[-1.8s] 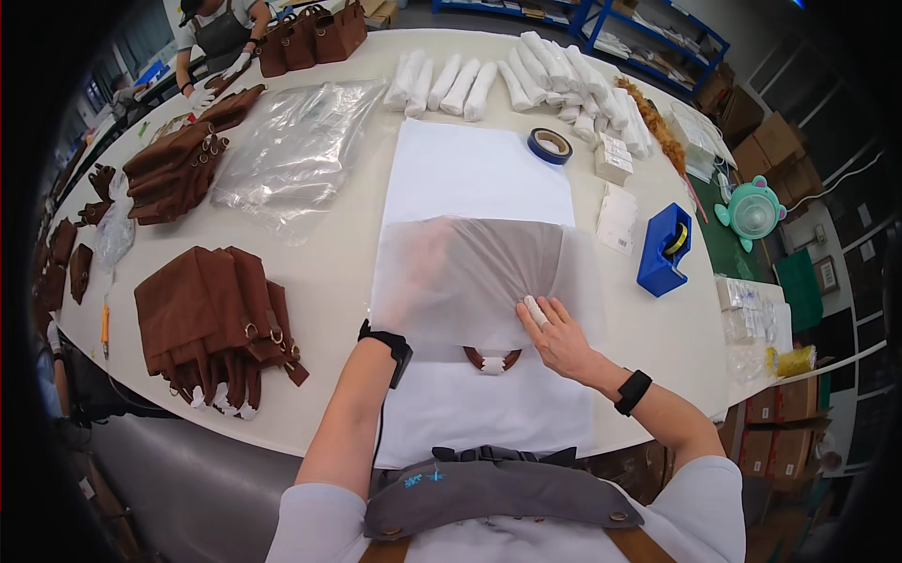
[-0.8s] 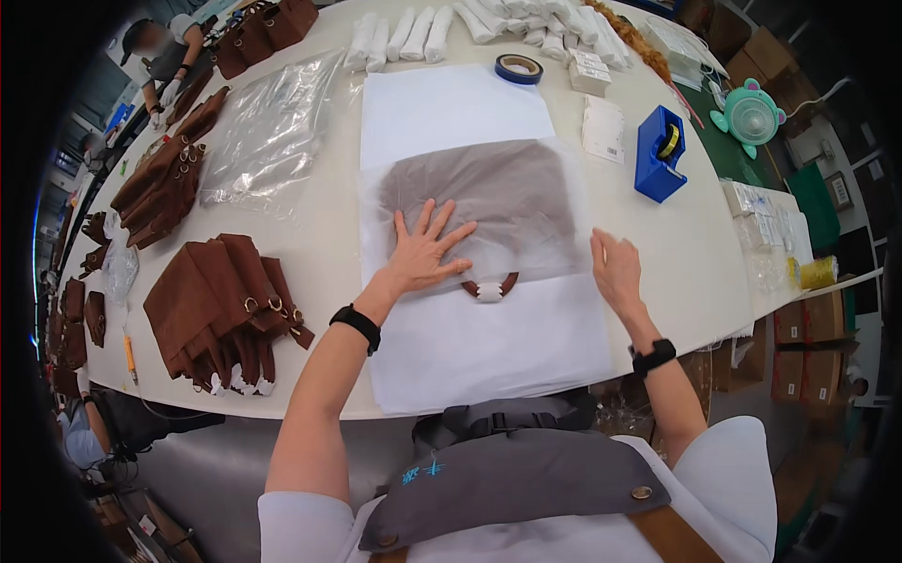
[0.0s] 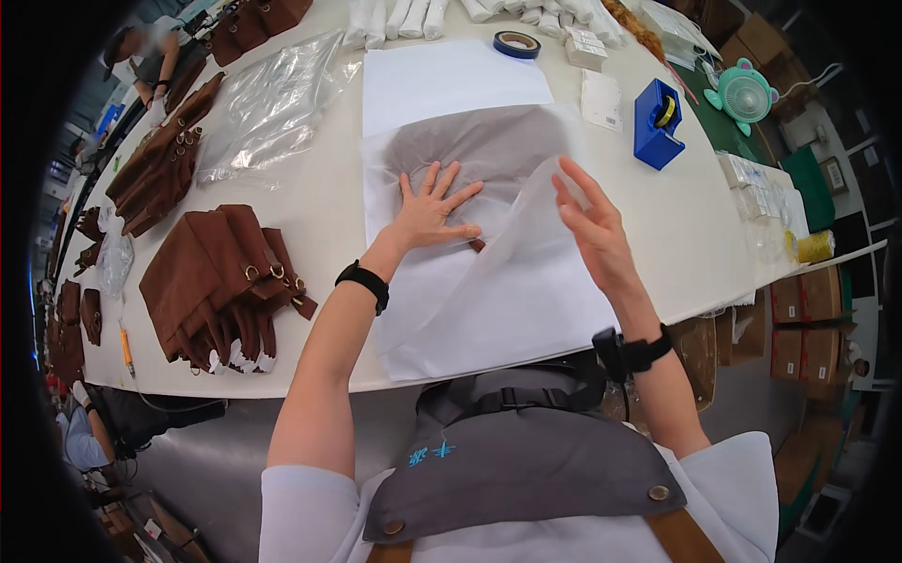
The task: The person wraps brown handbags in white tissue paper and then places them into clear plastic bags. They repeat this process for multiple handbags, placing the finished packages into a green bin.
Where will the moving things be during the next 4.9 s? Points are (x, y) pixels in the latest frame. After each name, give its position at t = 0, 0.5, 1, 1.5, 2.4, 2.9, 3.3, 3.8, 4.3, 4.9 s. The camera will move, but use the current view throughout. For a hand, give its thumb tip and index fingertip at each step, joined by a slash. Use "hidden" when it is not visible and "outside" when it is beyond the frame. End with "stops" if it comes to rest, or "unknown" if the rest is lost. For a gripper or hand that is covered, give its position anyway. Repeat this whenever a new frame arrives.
brown handbag: (476, 172) (476, 172) (476, 172) (476, 172) (476, 172) (476, 172) (476, 172) (484, 182) (496, 244) (494, 235)
white tissue paper sheet: (490, 225) (478, 194) (481, 192) (484, 192) (484, 192) (484, 192) (484, 192) (485, 194) (500, 258) (495, 251)
clear plastic bag: (272, 110) (272, 110) (272, 110) (272, 110) (272, 110) (272, 110) (272, 110) (272, 110) (246, 118) (265, 102)
small piece of clear tape: hidden hidden hidden hidden (672, 154) (520, 142) (472, 174) (491, 183) hidden hidden
right hand: (564, 207)/(561, 164) (511, 173)/(516, 171) (515, 172)/(521, 164) (635, 230)/(634, 236) (668, 164)/(666, 170) (530, 142)/(527, 146) (492, 179)/(480, 162) (543, 125)/(557, 119) (585, 144)/(581, 151) (492, 98)/(492, 102)

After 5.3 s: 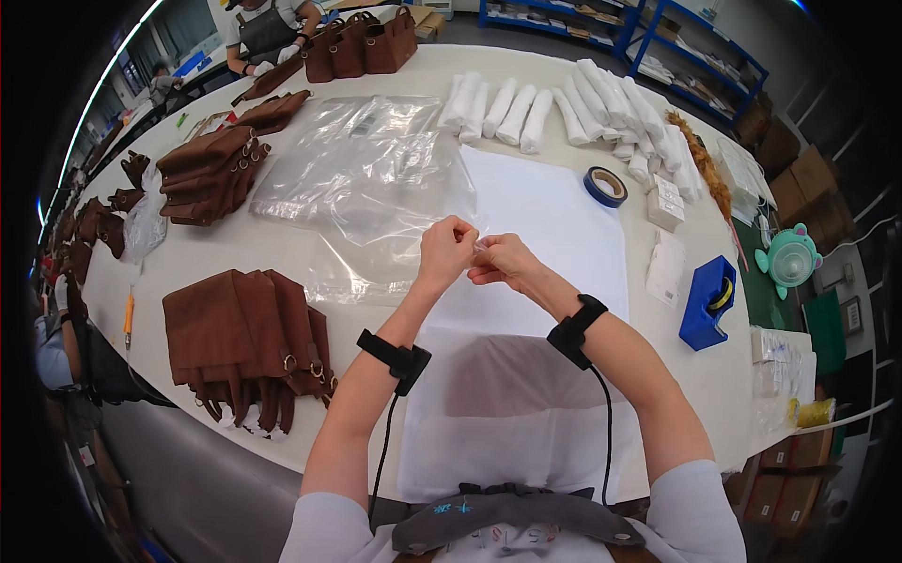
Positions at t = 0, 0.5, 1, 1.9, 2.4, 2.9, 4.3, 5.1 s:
brown handbag: (524, 401) (524, 401) (524, 401) (524, 401) (552, 403) (543, 404) (522, 381) (536, 287)
white tissue paper sheet: (521, 412) (521, 412) (521, 412) (521, 412) (545, 417) (538, 416) (519, 387) (536, 294)
clear plastic bag: (388, 204) (522, 217) (529, 216) (521, 263) (537, 302) (544, 311) (519, 373) (540, 321)
left hand: (472, 230)/(468, 231) (405, 232)/(397, 239) (438, 268)/(430, 285) (424, 326)/(414, 354) (475, 393)/(446, 371) (476, 387)/(449, 359) (445, 440)/(453, 433) (519, 401)/(519, 368)
right hand: (467, 245)/(471, 254) (628, 222)/(619, 243) (628, 278)/(630, 289) (597, 300)/(609, 317) (642, 366)/(638, 374) (630, 365)/(643, 381) (608, 411)/(596, 431) (653, 315)/(654, 291)

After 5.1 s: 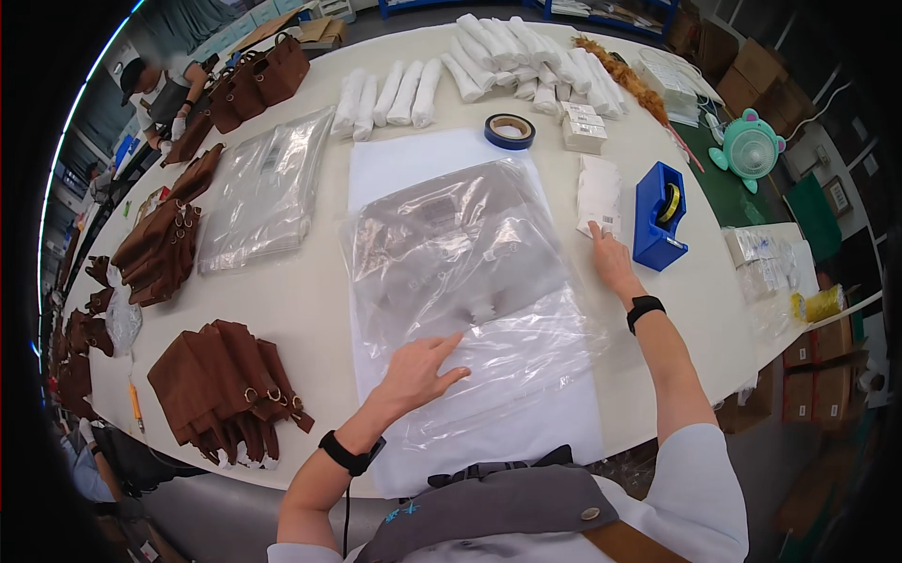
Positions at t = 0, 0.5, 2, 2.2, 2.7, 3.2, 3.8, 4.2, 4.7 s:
brown handbag: (454, 251) (454, 251) (454, 251) (454, 251) (454, 251) (454, 251) (454, 251) (454, 251) (422, 269)
white tissue paper sheet: (454, 255) (454, 255) (454, 255) (454, 255) (454, 255) (454, 255) (454, 255) (454, 255) (423, 278)
clear plastic bag: (465, 289) (464, 293) (468, 300) (466, 293) (454, 268) (451, 267) (454, 265) (458, 264) (430, 267)
white barcode label card: (598, 200) (499, 296) (487, 222) (487, 222) (487, 222) (487, 222) (487, 222) (487, 222) (456, 222)
left hand: (464, 375)/(455, 342) (482, 335)/(484, 330) (369, 383)/(361, 360) (387, 390)/(401, 370) (352, 316)/(368, 338) (349, 308)/(351, 303) (350, 296)/(344, 292) (396, 299)/(378, 271) (469, 316)/(482, 276)
right hand: (602, 245)/(594, 220) (513, 337)/(501, 300) (635, 348)/(633, 340) (591, 319)/(572, 297) (569, 256)/(568, 277) (562, 244)/(565, 248) (563, 219)/(566, 216) (540, 244)/(547, 221) (482, 317)/(471, 312)

